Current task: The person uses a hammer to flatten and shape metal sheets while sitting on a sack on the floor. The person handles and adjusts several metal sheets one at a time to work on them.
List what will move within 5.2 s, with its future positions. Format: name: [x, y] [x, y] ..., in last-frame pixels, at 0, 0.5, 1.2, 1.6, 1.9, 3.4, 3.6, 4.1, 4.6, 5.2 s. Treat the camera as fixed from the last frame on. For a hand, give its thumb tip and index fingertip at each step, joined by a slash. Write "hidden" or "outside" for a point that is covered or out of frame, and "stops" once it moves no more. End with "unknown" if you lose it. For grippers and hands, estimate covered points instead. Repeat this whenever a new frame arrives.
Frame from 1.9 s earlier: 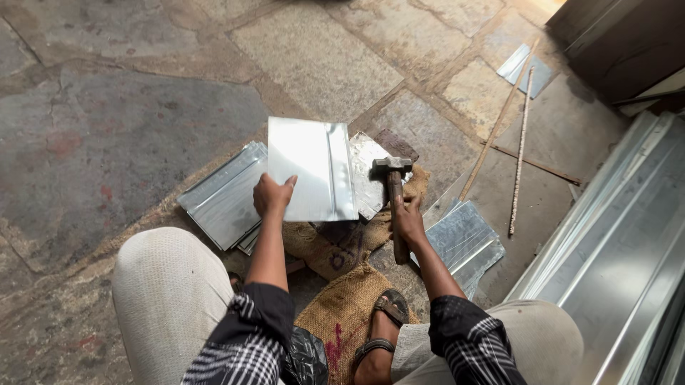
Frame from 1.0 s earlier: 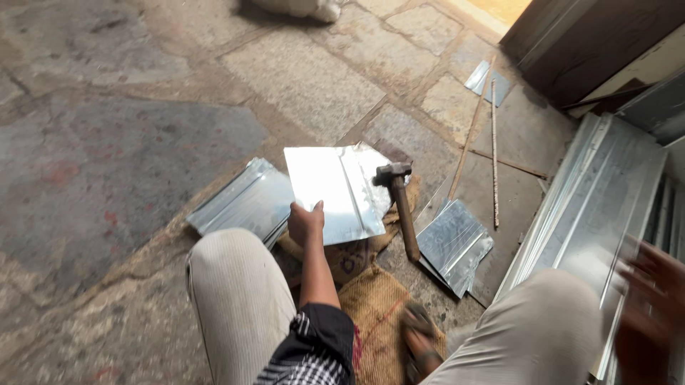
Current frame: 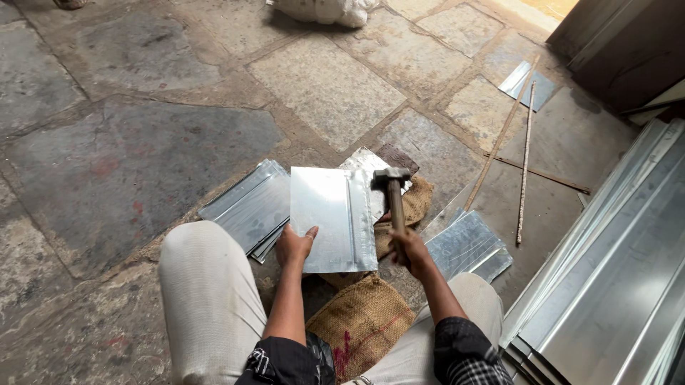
hammer with wooden handle: [395, 201] [388, 183] [380, 195] [377, 200] [380, 205] [405, 160] [385, 189] [382, 192] [378, 192] [383, 183]
ridged rectangular metal sheet: [332, 220] [329, 217] [329, 217] [329, 215] [330, 214] [331, 204] [330, 200] [330, 195] [329, 193] [328, 187]
left hand: [318, 229]/[291, 229] [314, 227]/[287, 226] [315, 225]/[287, 224] [316, 223]/[290, 222] [316, 221]/[288, 218] [316, 215]/[292, 216] [315, 213]/[293, 213] [316, 208]/[292, 210] [316, 207]/[295, 212] [313, 200]/[292, 204]
right hand: [389, 230]/[391, 229] [388, 225]/[397, 199] [382, 224]/[386, 213] [384, 227]/[393, 214] [386, 237]/[394, 229] [405, 186]/[399, 189] [391, 203]/[388, 207] [390, 207]/[387, 220] [387, 207]/[383, 212] [390, 202]/[385, 216]

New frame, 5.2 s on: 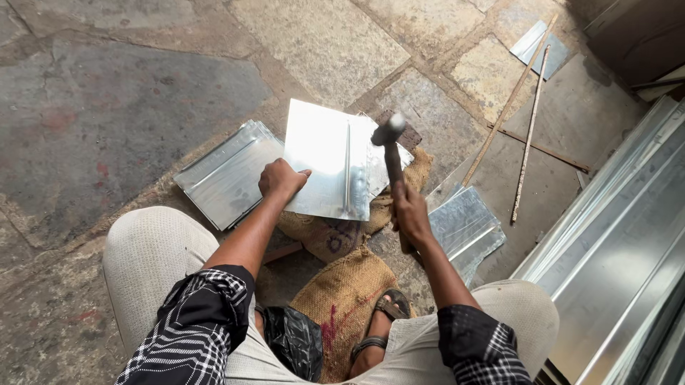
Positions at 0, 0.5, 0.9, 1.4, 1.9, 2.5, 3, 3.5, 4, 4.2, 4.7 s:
hammer with wooden handle: [393, 165] [396, 160] [386, 175] [388, 170] [400, 165] [384, 175] [381, 173] [385, 167] [390, 168] [401, 156] [410, 154]
ridged rectangular metal sheet: [327, 160] [325, 154] [328, 154] [328, 153] [330, 148] [320, 141] [325, 138] [329, 135] stops
left hand: [310, 174]/[286, 176] [310, 167]/[287, 168] [310, 167]/[288, 173] [311, 165]/[289, 169] [321, 173]/[287, 160] [314, 165]/[280, 154] [314, 161]/[282, 146] [318, 158]/[288, 142] stops
right hand: [397, 184]/[389, 199] [398, 181]/[389, 189] [391, 189]/[387, 196] [393, 186]/[384, 196] [396, 187]/[387, 191] [394, 187]/[386, 199] [389, 185]/[382, 197] [388, 184]/[383, 192] [388, 187]/[386, 198] [403, 181]/[395, 196] [414, 181]/[404, 193]

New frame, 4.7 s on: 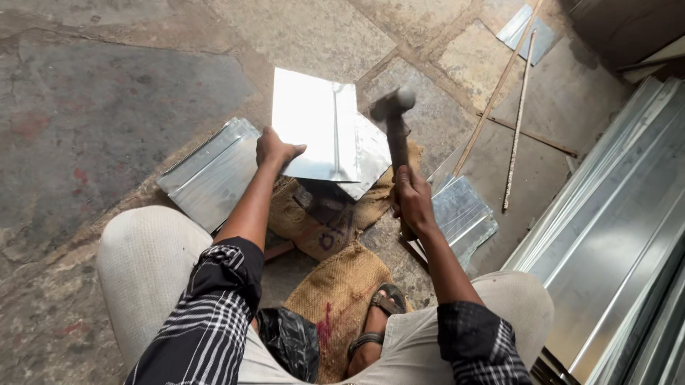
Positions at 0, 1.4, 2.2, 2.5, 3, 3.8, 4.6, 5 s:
hammer with wooden handle: [397, 144] [386, 160] [378, 174] [386, 171] [374, 163] [375, 151] [394, 163] [469, 142]
ridged rectangular metal sheet: [315, 126] [313, 126] [309, 124] [310, 135] [314, 174] [316, 180] [310, 167] [367, 115]
left hand: [305, 149]/[273, 135] [304, 147]/[272, 135] [301, 144]/[267, 132] [302, 157]/[270, 142] [303, 199]/[264, 180] [302, 205]/[268, 185] [280, 170]/[263, 169] [323, 132]/[320, 136]
right hand: [403, 171]/[394, 184] [389, 186]/[381, 195] [384, 194]/[380, 208] [392, 186]/[384, 203] [383, 171]/[373, 186] [382, 167]/[376, 182] [400, 174]/[396, 191] [472, 161]/[451, 174]

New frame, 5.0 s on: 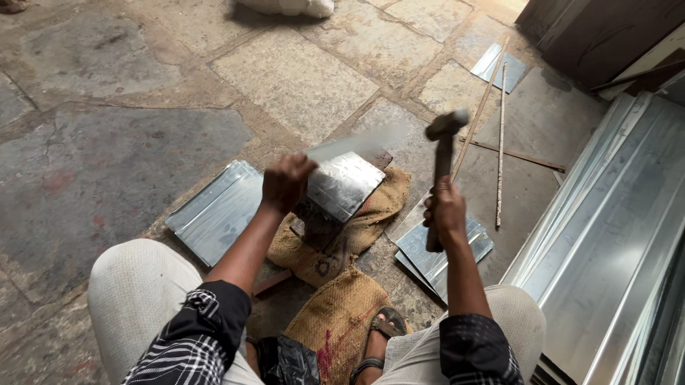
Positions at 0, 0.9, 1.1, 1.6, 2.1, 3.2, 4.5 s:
hammer with wooden handle: [443, 160] [419, 155] [408, 161] [378, 178] [376, 156] [368, 173] [365, 172]
ridged rectangular metal sheet: [348, 144] [330, 187] [332, 187] [306, 203] [311, 215] stops
left hand: [310, 163]/[308, 167] [311, 207]/[295, 219] [323, 219]/[315, 229] [295, 222]/[263, 224] [295, 229]/[276, 227] [293, 226]/[272, 227] [294, 226]/[268, 227]
right hand: [448, 177]/[432, 191] [422, 172]/[412, 189] [409, 180]/[401, 189] [375, 198]/[377, 207] [390, 178]/[376, 193] [376, 185]/[368, 198] [373, 191]/[364, 200]

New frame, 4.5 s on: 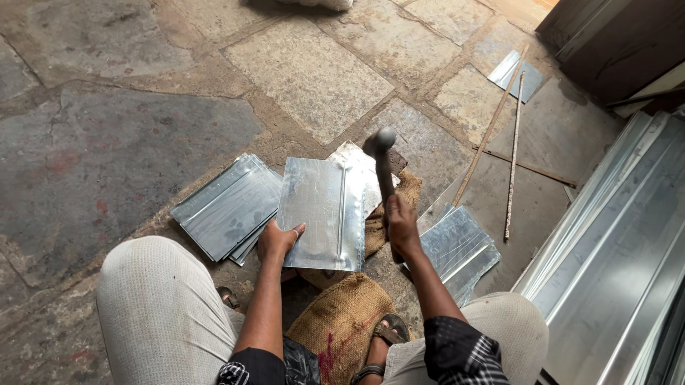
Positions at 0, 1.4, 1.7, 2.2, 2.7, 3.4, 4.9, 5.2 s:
hammer with wooden handle: [384, 179] [377, 194] [383, 178] [386, 174] [378, 184] [380, 183] [371, 190] [373, 187]
ridged rectangular metal sheet: [321, 215] [320, 203] [321, 200] [322, 196] [321, 191] [317, 189] stops
left hand: [305, 227]/[278, 226] [304, 215]/[280, 221] [305, 212]/[279, 216] [306, 209]/[281, 213] [305, 205]/[280, 209] [302, 201]/[277, 205] stops
right hand: [390, 199]/[380, 207] [379, 210]/[374, 219] [386, 204]/[377, 210] [389, 201]/[379, 207] [384, 209]/[376, 218] [393, 204]/[380, 216] [376, 210]/[368, 216] [382, 211]/[372, 218]

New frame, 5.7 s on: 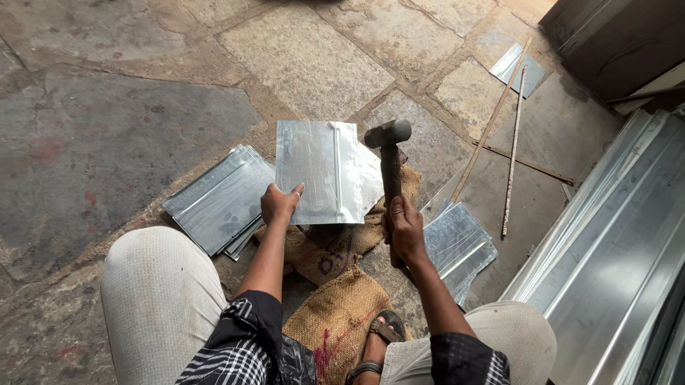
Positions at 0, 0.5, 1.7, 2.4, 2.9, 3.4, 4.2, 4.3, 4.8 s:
hammer with wooden handle: [391, 173] [385, 180] [393, 182] [378, 195] [379, 203] [385, 202] [387, 195] [394, 186] [391, 186]
ridged rectangular metal sheet: [318, 172] [319, 169] [317, 163] [316, 155] [312, 152] [312, 149] [332, 197] [331, 206] [331, 211]
left hand: [304, 187]/[278, 192] [305, 185]/[280, 191] [305, 177]/[282, 186] [304, 170]/[282, 180] [301, 166]/[278, 175] [300, 166]/[277, 174] [316, 212]/[289, 213] [315, 221]/[289, 221] [314, 226]/[288, 226]
right hand: [396, 200]/[384, 207] [389, 207]/[378, 207] [400, 203]/[390, 215] [387, 209]/[378, 214] [389, 216]/[383, 230] [394, 220]/[388, 232] [395, 210]/[385, 219] [401, 206]/[390, 211] [399, 205]/[389, 213]

